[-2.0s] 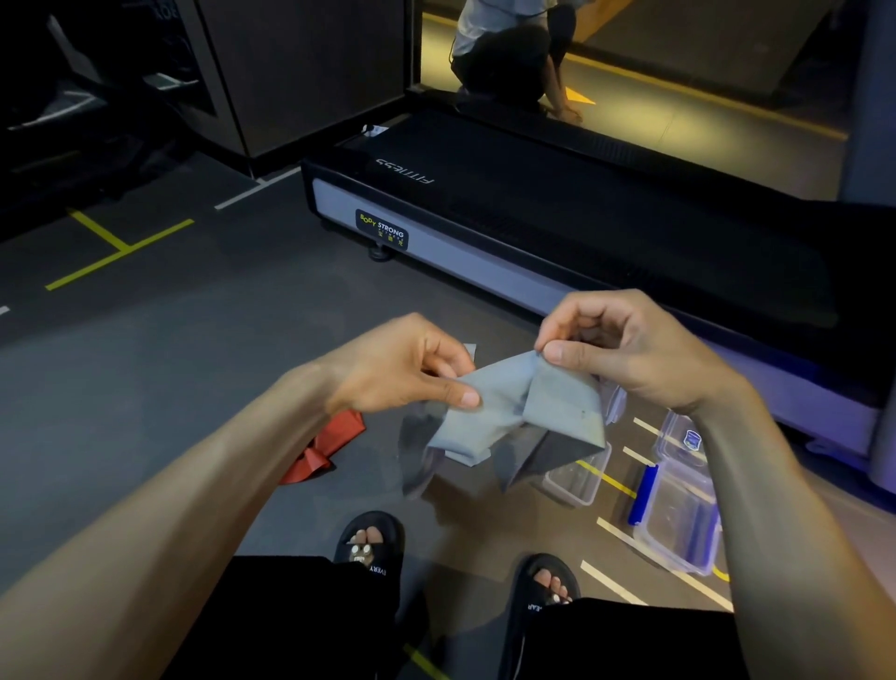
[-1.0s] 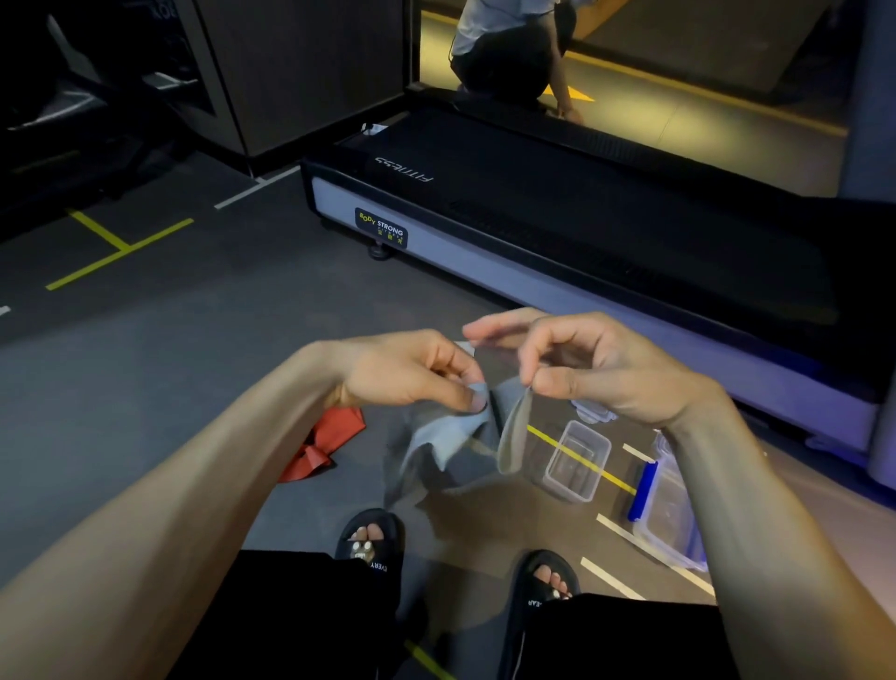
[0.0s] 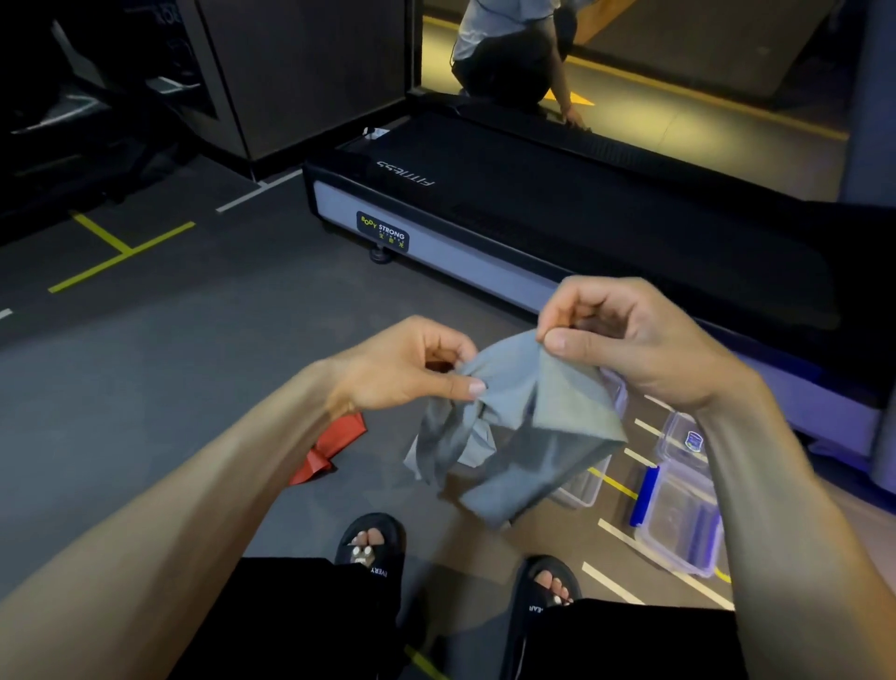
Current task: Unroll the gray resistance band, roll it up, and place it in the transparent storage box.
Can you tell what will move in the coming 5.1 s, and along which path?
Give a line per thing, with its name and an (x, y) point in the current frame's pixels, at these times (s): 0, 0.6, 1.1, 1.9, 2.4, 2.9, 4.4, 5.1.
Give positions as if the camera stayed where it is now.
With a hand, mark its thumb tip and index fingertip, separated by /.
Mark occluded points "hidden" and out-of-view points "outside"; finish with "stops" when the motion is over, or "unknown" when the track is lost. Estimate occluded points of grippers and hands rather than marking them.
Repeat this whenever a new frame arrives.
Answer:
gray resistance band: (521, 407) (516, 396) (521, 422) (535, 415) (529, 372) (527, 418) (583, 449) (535, 421)
left hand: (478, 393)/(474, 390) (482, 366)/(486, 347) (486, 360)/(505, 362) (468, 404)/(471, 417) (476, 370)/(472, 369) (487, 403)/(472, 418) (518, 432)/(525, 405) (475, 396)/(468, 399)
right hand: (544, 345)/(546, 345) (536, 354)/(535, 356) (543, 360)/(535, 359) (563, 349)/(556, 344) (567, 354)/(566, 355) (558, 358)/(556, 357) (657, 429)/(649, 421) (604, 401)/(600, 399)

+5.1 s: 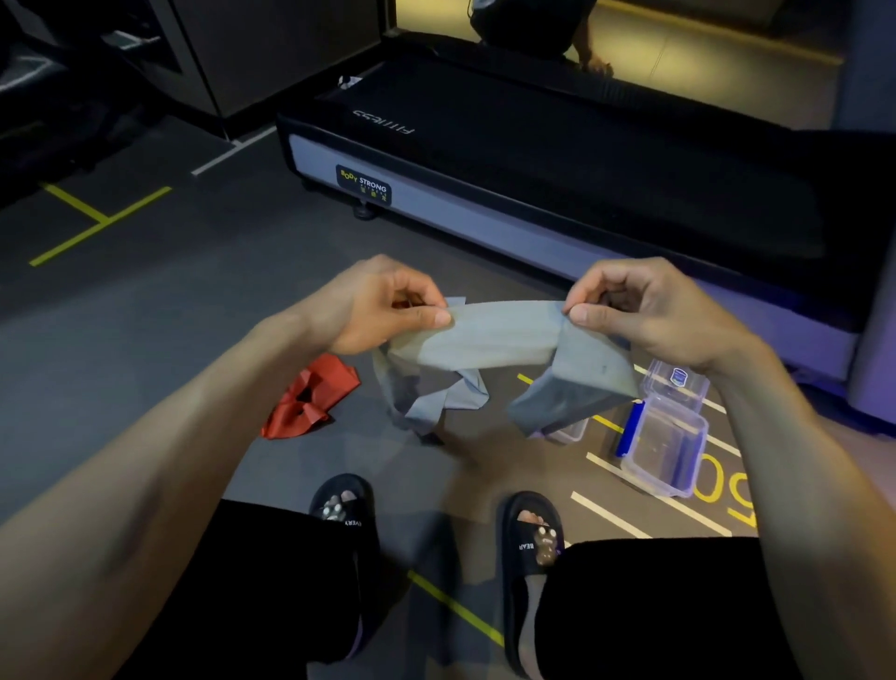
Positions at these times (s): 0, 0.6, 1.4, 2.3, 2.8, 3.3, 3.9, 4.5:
gray resistance band: (507, 339) (490, 348) (425, 389) (459, 354) (457, 353) (465, 360) (445, 384) (444, 391)
left hand: (449, 319)/(443, 323) (447, 322)/(437, 335) (451, 334)/(442, 343) (421, 345)/(429, 345) (422, 348)/(423, 348) (426, 343)/(429, 349) (440, 351)/(436, 363) (453, 351)/(443, 359)
right hand: (571, 315)/(569, 314) (558, 319)/(553, 320) (449, 335)/(446, 335) (504, 295)/(500, 296) (511, 303)/(507, 305) (519, 314)/(512, 313) (508, 343)/(504, 345) (456, 335)/(454, 337)

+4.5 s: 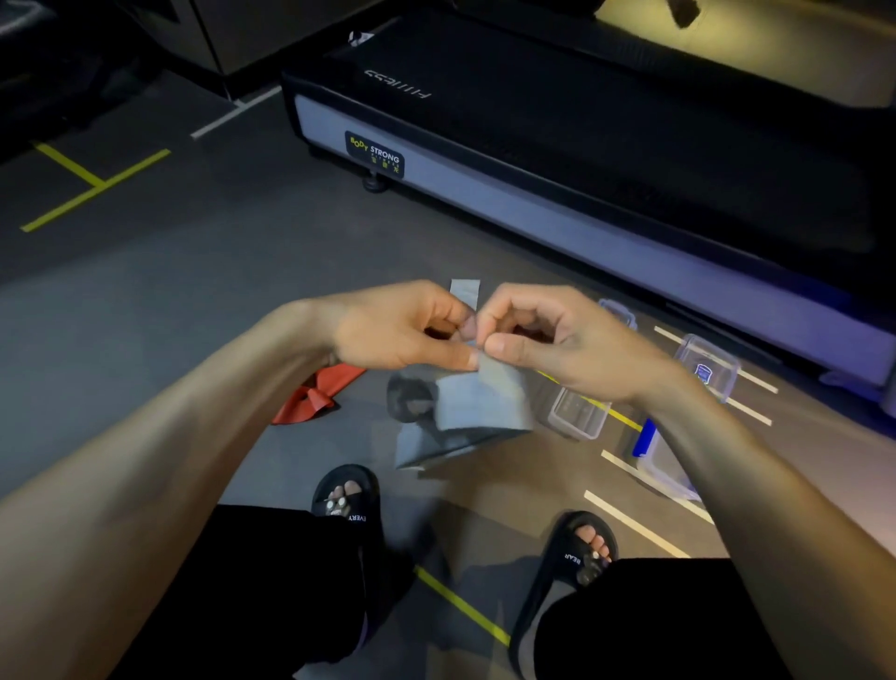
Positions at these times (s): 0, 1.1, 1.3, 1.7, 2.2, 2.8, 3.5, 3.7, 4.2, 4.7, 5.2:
gray resistance band: (469, 407) (509, 364) (511, 364) (515, 364) (508, 366) (495, 381) (467, 402) (504, 386) (508, 342) (486, 324) (503, 343)
left hand: (481, 360)/(468, 367) (462, 357)/(466, 350) (464, 363)/(461, 347) (465, 355)/(464, 345) (462, 349)/(458, 349) (461, 349)/(464, 359) (478, 350)/(475, 349) (476, 351)/(482, 345) (460, 319)/(464, 335) (434, 302)/(438, 314) (432, 325)/(437, 344)
right hand: (486, 343)/(484, 345) (551, 313)/(542, 310) (553, 315)/(545, 310) (558, 314)/(549, 309) (556, 316)/(547, 311) (543, 339)/(539, 337) (484, 351)/(482, 351) (505, 325)/(501, 323) (559, 304)/(556, 299) (554, 291)/(551, 288) (563, 298)/(556, 296)

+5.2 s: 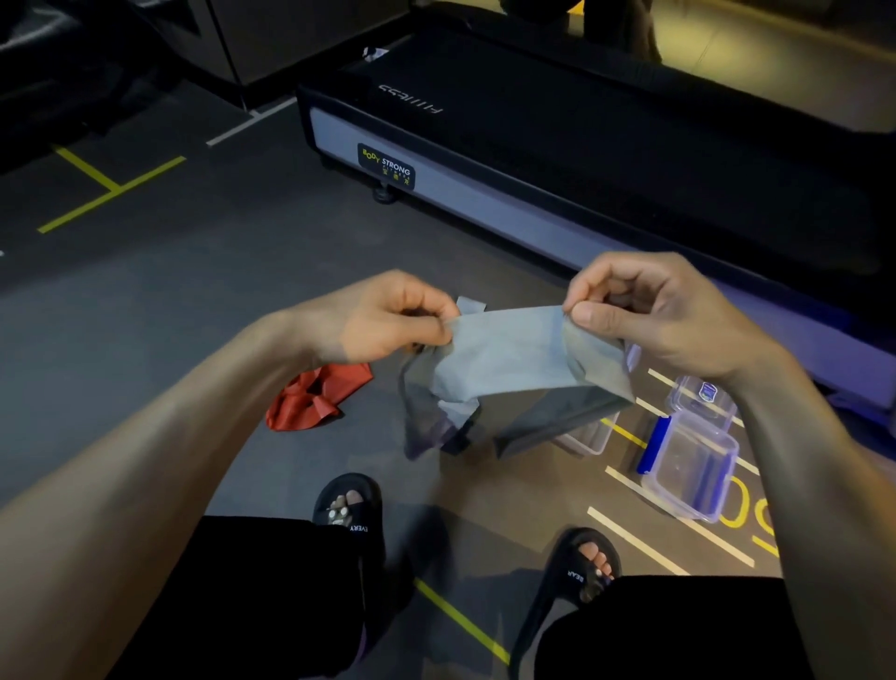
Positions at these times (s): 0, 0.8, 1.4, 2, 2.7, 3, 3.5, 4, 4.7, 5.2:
gray resistance band: (515, 358) (516, 343) (507, 353) (457, 412) (469, 412) (527, 365) (540, 367) (538, 371) (535, 373) (551, 312)
left hand: (445, 338)/(450, 357) (474, 329)/(462, 333) (468, 339)/(463, 335) (482, 360)/(494, 369) (485, 350)/(479, 363) (491, 342)/(475, 363) (487, 354)/(456, 371) (485, 376)/(473, 363) (490, 354)/(490, 350) (494, 321)/(506, 320)
right hand: (576, 315)/(569, 313) (578, 320)/(572, 315) (581, 323)/(574, 319) (524, 346)/(521, 346) (500, 350)/(495, 347) (553, 322)/(550, 322) (584, 309)/(574, 309) (583, 320)/(574, 318) (585, 324)/(578, 320) (610, 266)/(607, 265)

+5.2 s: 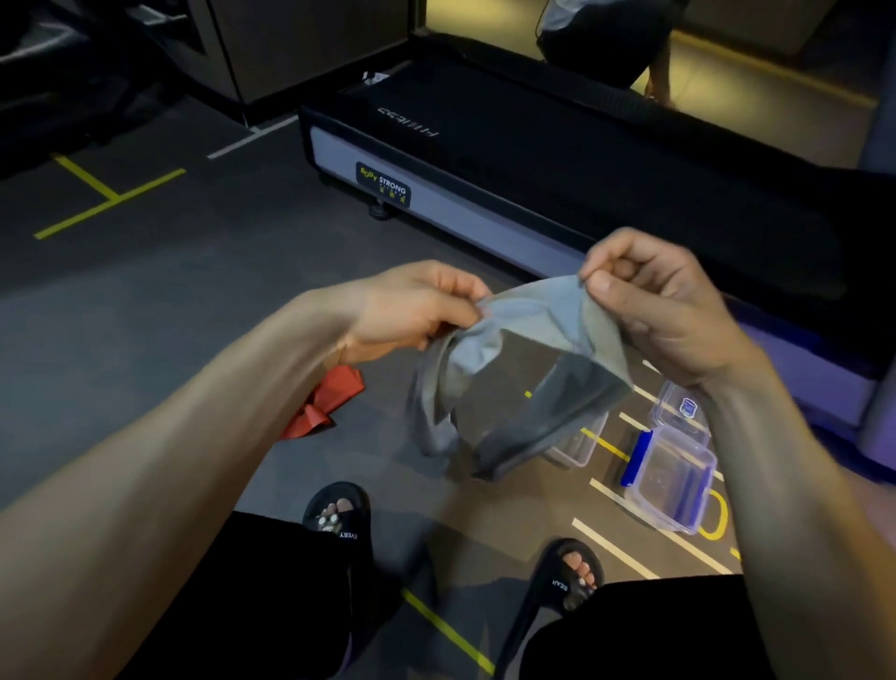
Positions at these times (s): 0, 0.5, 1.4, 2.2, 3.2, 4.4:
gray resistance band: (535, 322) outside (528, 363) (495, 375) stops
left hand: (483, 330)/(494, 329) outside (481, 379)/(468, 379) (458, 354)/(452, 354) (467, 370)/(442, 374) (450, 340)/(464, 331)
right hand: (587, 282)/(585, 281) outside (578, 309)/(577, 308) (536, 312)/(537, 313) (530, 307)/(527, 303) (543, 312)/(537, 308)

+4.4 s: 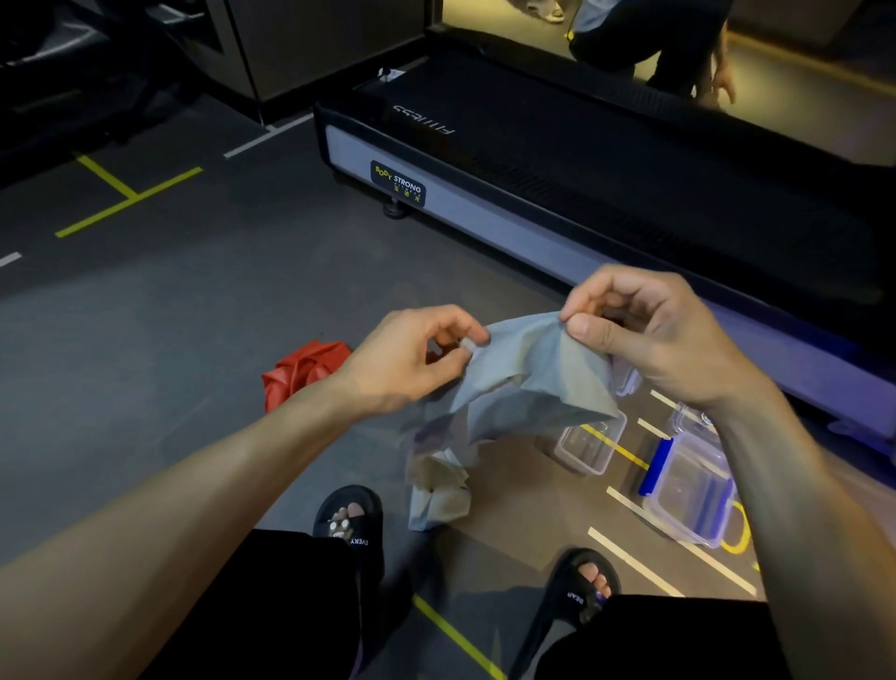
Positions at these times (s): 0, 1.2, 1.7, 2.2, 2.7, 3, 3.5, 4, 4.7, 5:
gray resistance band: (521, 386) (538, 395) (553, 400) (556, 438) (552, 450) (548, 433) (556, 416) (553, 405) (557, 411) (551, 435)
left hand: (467, 351)/(483, 342) (485, 375)/(487, 360) (511, 402)/(506, 399) (510, 448)/(500, 468) (512, 432)/(491, 460) (519, 425)/(482, 463) (518, 431)/(530, 440) (487, 428)/(482, 457) (509, 488)/(495, 495) (518, 473)/(480, 483)
right hand: (569, 327)/(563, 322) (579, 307)/(580, 297) (586, 308)/(582, 303) (585, 373)/(576, 370) (556, 397)/(547, 393) (559, 374)/(548, 370) (589, 333)/(578, 330) (621, 313)/(609, 309) (623, 322)/(608, 322) (600, 360)/(587, 357)

